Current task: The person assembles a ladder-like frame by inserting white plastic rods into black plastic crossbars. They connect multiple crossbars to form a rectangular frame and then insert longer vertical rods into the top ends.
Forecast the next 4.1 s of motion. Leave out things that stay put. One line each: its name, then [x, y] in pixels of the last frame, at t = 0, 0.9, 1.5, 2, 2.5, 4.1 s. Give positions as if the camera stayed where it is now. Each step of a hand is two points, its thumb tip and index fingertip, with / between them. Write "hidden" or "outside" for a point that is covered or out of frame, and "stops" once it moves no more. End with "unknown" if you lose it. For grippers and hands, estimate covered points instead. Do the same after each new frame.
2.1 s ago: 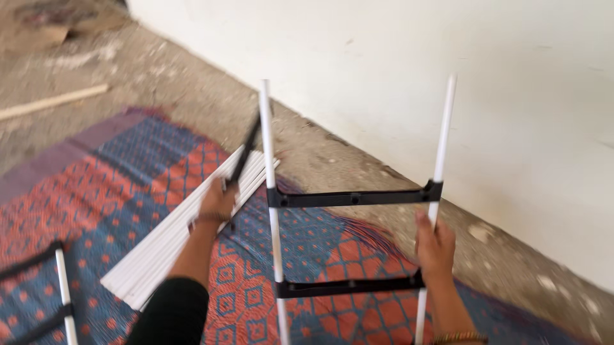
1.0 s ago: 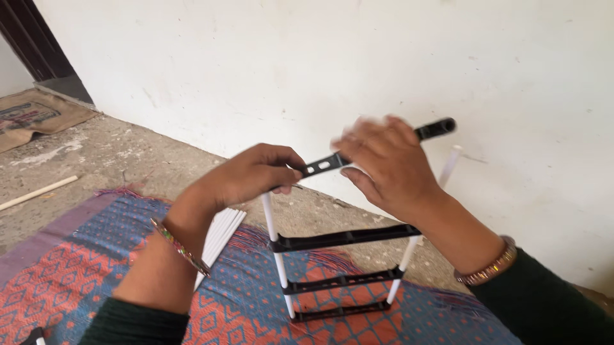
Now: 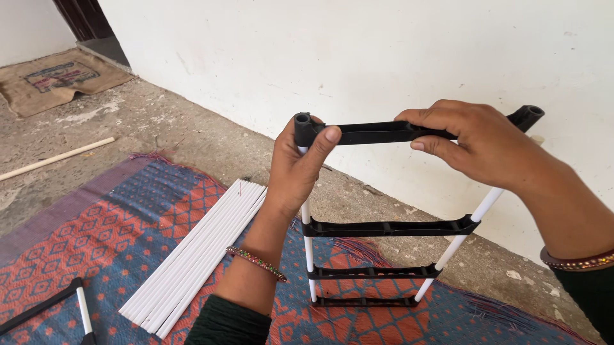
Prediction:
ladder-like frame of white rods and black crossbars: [386, 240] [388, 235] [393, 227] [394, 232] [394, 229] [364, 231]
black plastic crossbar: [414, 130] [402, 136] [407, 126] [409, 129] [410, 128] [360, 101]
left hand: [335, 129]/[327, 142] [313, 120]/[310, 145] [313, 117]/[312, 141] [316, 118]/[316, 142] [316, 118]/[316, 147] unknown
right hand: [408, 149]/[399, 121] [486, 145]/[499, 83] [575, 104]/[513, 122] [567, 102]/[508, 123] [567, 95]/[509, 121] [514, 96]/[486, 120]

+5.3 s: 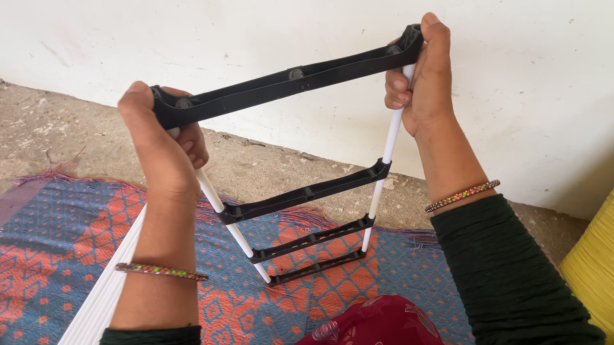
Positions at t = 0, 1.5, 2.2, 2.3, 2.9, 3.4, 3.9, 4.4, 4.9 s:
black plastic crossbar: [296, 81] [295, 80] [293, 83] [293, 81] [294, 85] [294, 86] [303, 84] [302, 83] [305, 92]
left hand: [131, 85]/[181, 105] [135, 80]/[181, 122] [128, 84]/[179, 125] [130, 83]/[181, 125] [128, 86]/[180, 116] [133, 87]/[181, 116] [142, 71]/[204, 102] [151, 80]/[189, 129] [149, 88]/[208, 133]
right hand: [434, 15]/[400, 55] [460, 14]/[393, 59] [432, 17]/[400, 62] [432, 16]/[401, 62] [430, 22]/[397, 62] [429, 27]/[385, 60] [430, 26]/[394, 55] [430, 26]/[394, 59] [433, 30]/[403, 65]

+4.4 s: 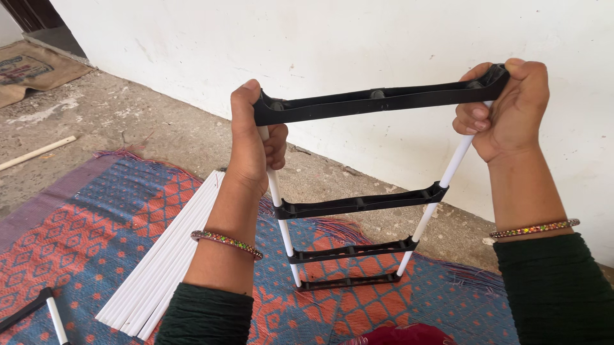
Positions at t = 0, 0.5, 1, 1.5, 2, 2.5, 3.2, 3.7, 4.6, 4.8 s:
ladder-like frame of white rods and black crossbars: [360, 206] [363, 213] [357, 212] [356, 205] [356, 203] [339, 194] [338, 190] [347, 198] [341, 183] [343, 186]
black plastic crossbar: [378, 100] [379, 108] [388, 107] [382, 99] [379, 96] [367, 88] [369, 91] [363, 100] [336, 98] [334, 99]
left hand: [251, 82]/[270, 128] [247, 89]/[283, 133] [298, 122]/[297, 146] [305, 120]/[277, 89] [300, 115]/[276, 91] [285, 108]/[286, 136] [254, 86]/[290, 109] [241, 80]/[270, 108] [491, 124]/[449, 76] [492, 127]/[447, 79]
right hand: [516, 59]/[471, 86] [519, 63]/[480, 93] [347, 93]/[336, 60] [256, 109]/[247, 111] [245, 105]/[235, 103] [302, 95]/[320, 106] [300, 100]/[319, 111] [500, 43]/[504, 24] [458, 121]/[437, 133] [458, 120]/[440, 132]

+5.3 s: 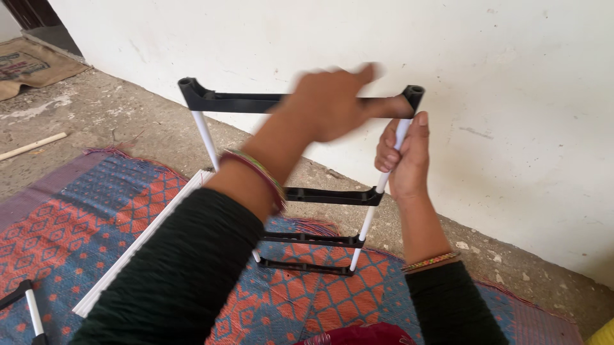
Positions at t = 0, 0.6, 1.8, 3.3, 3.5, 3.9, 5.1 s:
ladder-like frame of white rods and black crossbars: [305, 196] [302, 197] [316, 218] [281, 180] [287, 205] [269, 197] [320, 271]
black plastic crossbar: [299, 103] [309, 109] [447, 159] [286, 271] [291, 285] [295, 276] [405, 278]
left hand: [400, 110]/[370, 79] [345, 86]/[307, 119] [193, 255]/[186, 256] [237, 85]/[202, 70] [246, 121]/[196, 118] [213, 119]/[164, 129] [160, 291]/[148, 277]
right hand: [430, 114]/[395, 144] [422, 119]/[391, 147] [434, 240]/[411, 246] [337, 64]/[351, 54] [321, 107]/[344, 102] [394, 200]/[423, 178] [316, 285]/[317, 257]

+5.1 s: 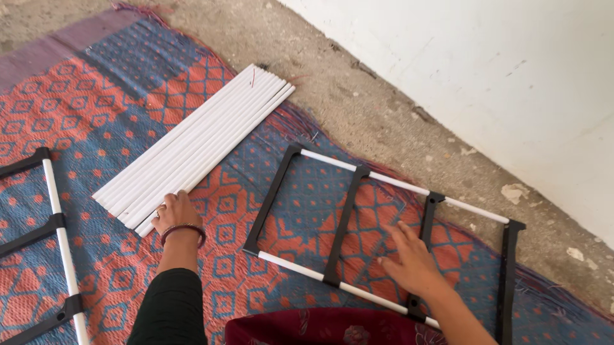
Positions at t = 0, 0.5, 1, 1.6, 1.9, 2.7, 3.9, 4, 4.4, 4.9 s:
ladder-like frame of white rods and black crossbars: [384, 240] [384, 240] [384, 240] [380, 227] [382, 228] [471, 227] [412, 216] [412, 220] [415, 231] [419, 249]
black plastic crossbar: [507, 286] [507, 286] [507, 286] [512, 290] [517, 292] outside [566, 221] [563, 224] [548, 234] [556, 255]
long white plastic rod: hidden [238, 158] [248, 169] [326, 136] [315, 128] [222, 116] [264, 122] [265, 123] [302, 151] [361, 169]
long white plastic rod: hidden [220, 161] [244, 169] [323, 140] [312, 133] [210, 115] [248, 142] [249, 143] [281, 160] [343, 195]
left hand: [193, 212]/[182, 192] [208, 211]/[182, 201] [225, 218]/[216, 206] [280, 260]/[282, 254] [282, 246]/[283, 239] [226, 219]/[222, 200] [274, 222]/[265, 202] [274, 220]/[266, 203] [284, 225]/[280, 211] [340, 238]/[351, 232]
right hand: [380, 261]/[387, 226] [377, 259]/[386, 225] [378, 274]/[379, 246] [378, 290]/[368, 276] [383, 288]/[374, 277] [502, 230]/[507, 212] [392, 297]/[383, 278] [390, 303]/[384, 286] [403, 299]/[394, 279] [330, 279]/[324, 258]

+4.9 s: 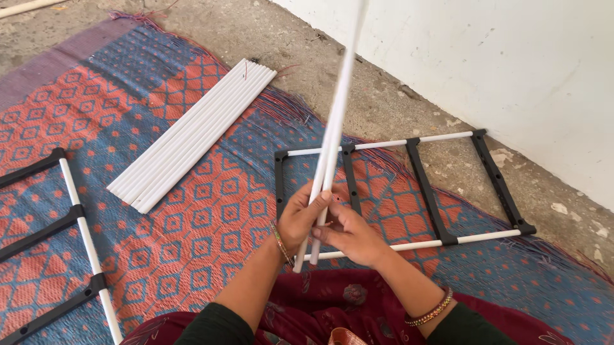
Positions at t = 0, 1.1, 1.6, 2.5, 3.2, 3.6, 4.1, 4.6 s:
ladder-like frame of white rods and black crossbars: [391, 196] [396, 193] [396, 193] [391, 188] [381, 188] [381, 184] [382, 195] [382, 195]
black plastic crossbar: [499, 182] [507, 178] [504, 180] [485, 177] [469, 179] [473, 175] [482, 187] [482, 187]
long white plastic rod: [337, 134] [224, 158] [385, 108] [270, 127] [302, 138] [288, 134] [265, 122] [263, 127]
long white plastic rod: [323, 158] [276, 174] [276, 179] [269, 176] [271, 170] [274, 171] [129, 186] [119, 196]
left hand: [324, 195]/[334, 191] [286, 203]/[284, 206] [286, 214]/[280, 209] [279, 204]/[275, 199] [284, 206]/[279, 198] [287, 203]/[281, 198] [198, 188]/[208, 194] [172, 202]/[196, 195]
right hand: [318, 231]/[312, 215] [366, 206]/[360, 196] [346, 213]/[345, 208] [281, 227]/[280, 224] [280, 228]/[280, 224] [278, 234]/[277, 228] [274, 235]/[278, 226] [307, 214]/[304, 189]

